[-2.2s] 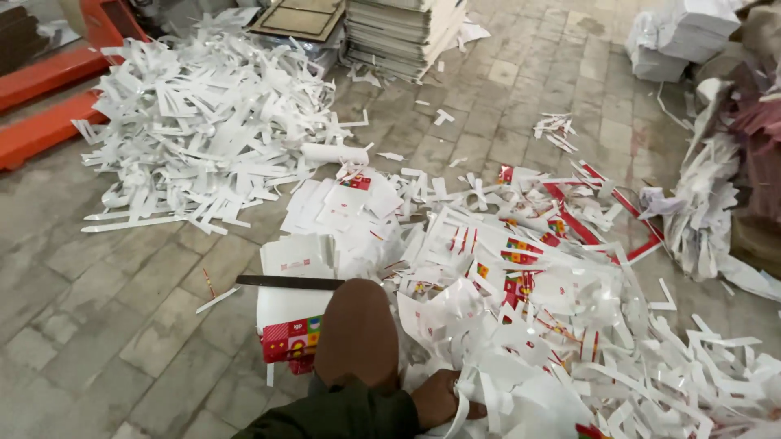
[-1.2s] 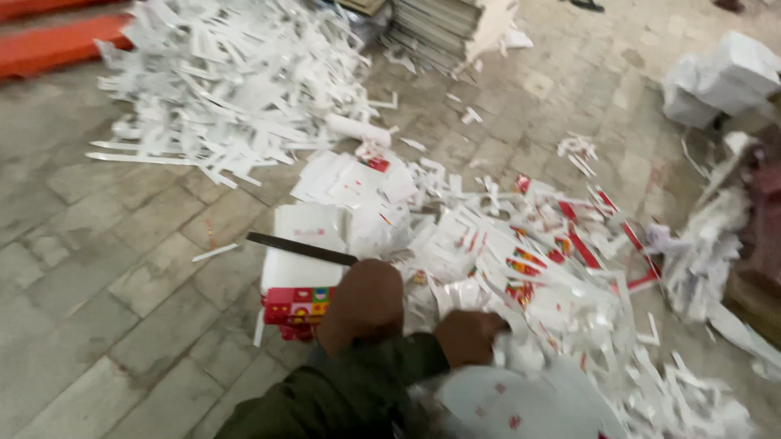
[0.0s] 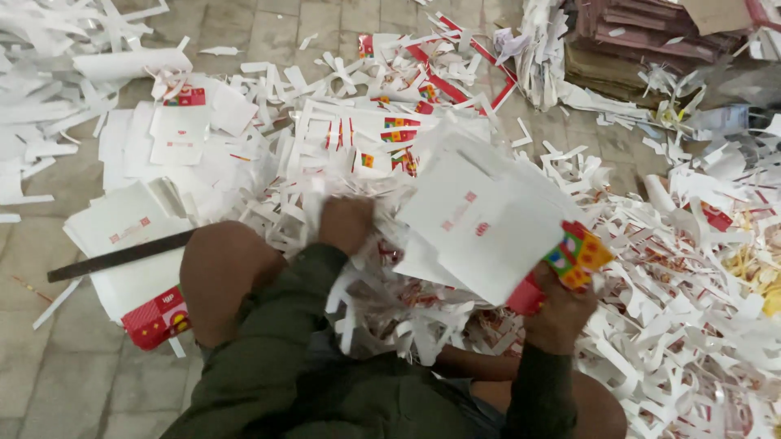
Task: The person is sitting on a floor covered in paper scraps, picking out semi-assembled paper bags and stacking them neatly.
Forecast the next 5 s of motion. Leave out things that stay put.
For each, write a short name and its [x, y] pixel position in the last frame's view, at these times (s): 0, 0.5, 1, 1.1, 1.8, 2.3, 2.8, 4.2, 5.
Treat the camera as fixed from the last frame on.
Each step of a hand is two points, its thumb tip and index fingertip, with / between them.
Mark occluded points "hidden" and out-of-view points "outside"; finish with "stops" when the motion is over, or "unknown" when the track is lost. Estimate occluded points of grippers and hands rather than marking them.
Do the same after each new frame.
stack of white printed paper bags: [494, 222] [535, 308] [496, 309] [483, 312] [518, 329] [526, 328] [499, 288] [415, 279] [462, 276]
left hand: [367, 218]/[365, 215] [400, 228]/[402, 170] [458, 273]/[451, 249] [443, 265]/[443, 246] [453, 258]/[460, 220] [371, 176]/[355, 188] [470, 266]/[462, 238] unknown
right hand: [546, 267]/[556, 256] [595, 342]/[612, 311] [545, 341]/[558, 315] [541, 346]/[549, 320] [568, 364]/[572, 351] [576, 366]/[577, 362] [550, 312]/[561, 302] [433, 281]/[435, 279] [496, 293]/[497, 279]

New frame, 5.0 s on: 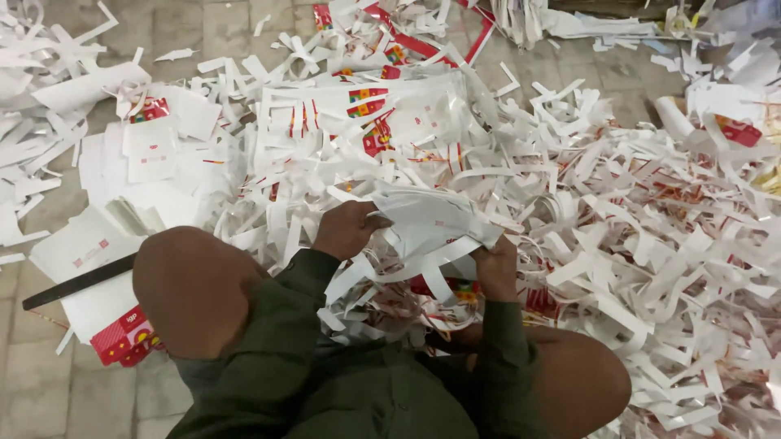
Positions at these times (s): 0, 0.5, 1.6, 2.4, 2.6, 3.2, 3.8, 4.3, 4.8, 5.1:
stack of white printed paper bags: [430, 232] [452, 219] [430, 239] [405, 280] [420, 284] [462, 282] [480, 263] [460, 257] [418, 270] [429, 280]
white paper trim strip: [433, 260] [440, 254] hidden [432, 288] [450, 292] [483, 287] [499, 268] [446, 225] [367, 237] [245, 158]
left hand: [389, 222]/[381, 219] [381, 218]/[355, 172] [416, 250]/[410, 207] [384, 204]/[384, 201] [345, 172]/[357, 190] [445, 239]/[437, 241] [425, 249]/[421, 196] [391, 223]/[391, 215] [355, 198]/[356, 195] [278, 169]/[279, 170]
right hand: [468, 242]/[467, 227] [475, 240]/[472, 228] [433, 251]/[443, 228] [446, 266]/[440, 259] [467, 263]/[465, 259] [510, 251]/[502, 242] [533, 249]/[528, 241] [492, 250]/[492, 235] [427, 263]/[438, 246] [437, 269]/[450, 249]

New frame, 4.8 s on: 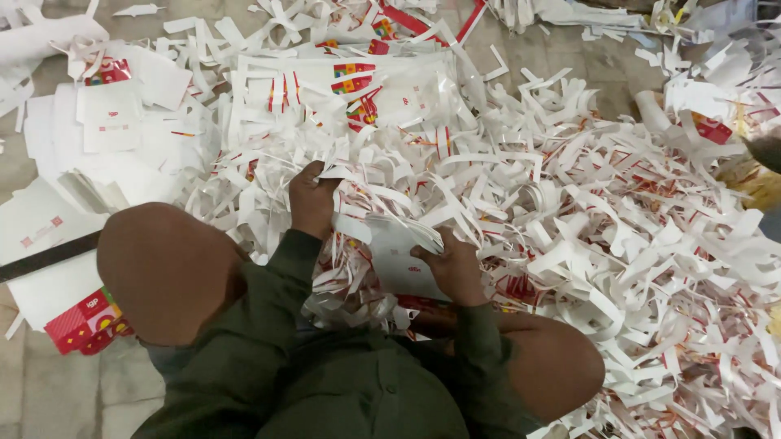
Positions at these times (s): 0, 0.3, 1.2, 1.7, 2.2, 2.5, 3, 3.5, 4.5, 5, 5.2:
stack of white printed paper bags: [405, 256] [416, 267] [427, 245] [410, 236] [422, 233] [413, 234] [427, 225] [417, 227] [399, 227] [390, 218] [397, 216]
white paper trim strip: [351, 219] [214, 124] hidden hidden hidden hidden hidden hidden hidden hidden hidden
left hand: [340, 177]/[342, 173] [253, 138]/[254, 139] [387, 208]/[388, 169] [400, 237]/[393, 207] [410, 235]/[403, 200] [409, 243]/[413, 198] [391, 226]/[391, 202] [375, 224]/[377, 218] [374, 235]/[381, 219] [375, 238]/[377, 220] [367, 221]/[366, 208]
right hand: [415, 250]/[427, 232] [424, 256]/[439, 235] [460, 238]/[464, 227] [408, 241]/[424, 221] [422, 241]/[441, 222] [412, 244]/[432, 207] [460, 242]/[469, 231] [438, 242]/[461, 224] [399, 241]/[427, 205] [402, 229]/[402, 216] [423, 223]/[431, 214]

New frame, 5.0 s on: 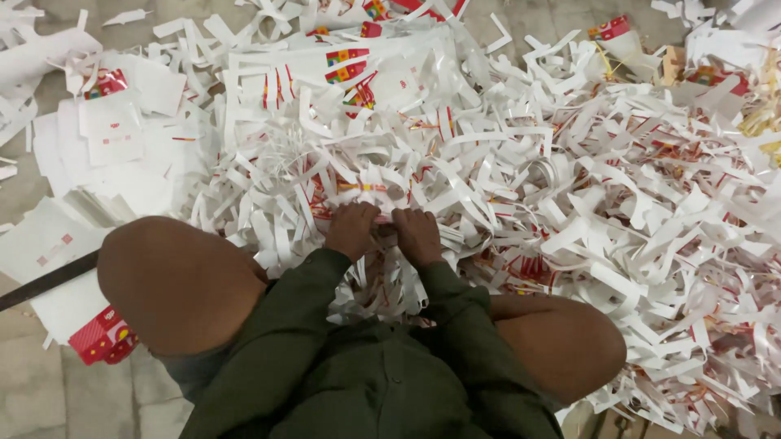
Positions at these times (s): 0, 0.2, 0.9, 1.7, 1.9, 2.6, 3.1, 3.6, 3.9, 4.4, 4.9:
stack of white printed paper bags: [384, 217] [391, 214] [415, 201] [413, 218] [400, 207] [387, 272] [295, 250] [60, 286] [51, 294] [65, 290] [75, 292]
long dark metal file: [49, 282] [49, 282] [49, 282] [49, 282] [49, 282] [49, 282] [49, 282] [49, 282] [49, 282] outside [27, 93]
left hand: [372, 238]/[372, 220] [362, 222]/[360, 209] [400, 219]/[395, 192] [395, 230]/[391, 207] [382, 198]/[375, 185] [359, 245]/[350, 174] [225, 281]/[214, 257] [44, 307]/[43, 323] [37, 313]/[14, 336] [61, 312]/[1, 328] [73, 313]/[12, 329]
right hand: [398, 226]/[397, 214] [418, 219]/[425, 209] [417, 218]/[432, 204] [416, 224]/[421, 217] [420, 214]/[430, 200] [406, 236]/[401, 220] [424, 239]/[423, 208] [309, 239]/[296, 216] [228, 218]/[226, 208] [111, 239]/[114, 231] [164, 126]/[168, 136]

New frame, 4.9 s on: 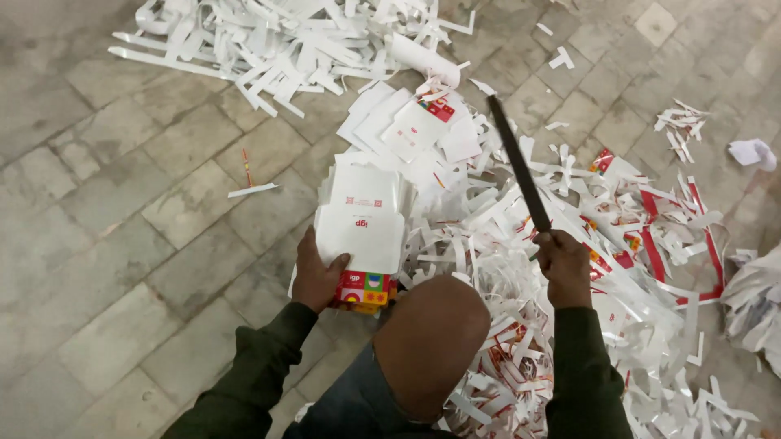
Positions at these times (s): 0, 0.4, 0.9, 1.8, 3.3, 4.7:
stack of white printed paper bags: [359, 248] [355, 254] [366, 230] [363, 270] stops
long dark metal file: [520, 167] [378, 232] [505, 295] stops
white paper bag with colorful flap: hidden hidden hidden hidden [578, 435] [552, 420]
left hand: [344, 257]/[308, 227] [341, 261]/[308, 232] [350, 247]/[328, 217] [470, 320]/[466, 301] [494, 403]/[496, 378] [571, 396]/[562, 414]
right hand: [537, 236]/[529, 240] [427, 258]/[422, 261] [474, 410]/[486, 380] outside outside outside

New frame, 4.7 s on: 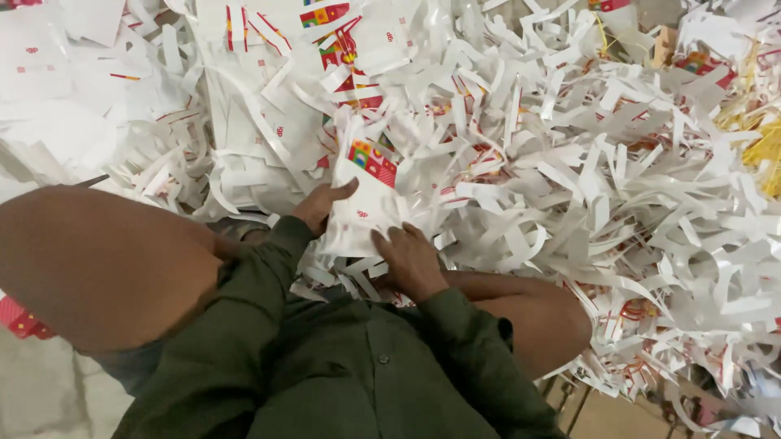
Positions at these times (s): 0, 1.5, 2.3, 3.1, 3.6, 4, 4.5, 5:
white paper bag with colorful flap: [364, 201] [351, 193] [252, 99] [279, 135] [292, 146] [321, 152] [379, 169] [337, 236]
white paper bag with colorful flap: hidden hidden [561, 185] [528, 193] [515, 196] [449, 181] [409, 183] [405, 190]
left hand: [346, 173]/[360, 191] [335, 168]/[333, 160] [212, 108]/[207, 92] [250, 116]/[245, 112] [264, 127]/[253, 128] [307, 151]/[297, 144] [382, 218]/[364, 175] [341, 182]/[332, 164]
right hand: [378, 284]/[379, 229] [390, 235]/[390, 223] [589, 215]/[602, 214] [507, 271]/[507, 221] [549, 227]/[544, 213] [478, 213]/[481, 200] [401, 203]/[398, 191] [494, 258]/[491, 250]

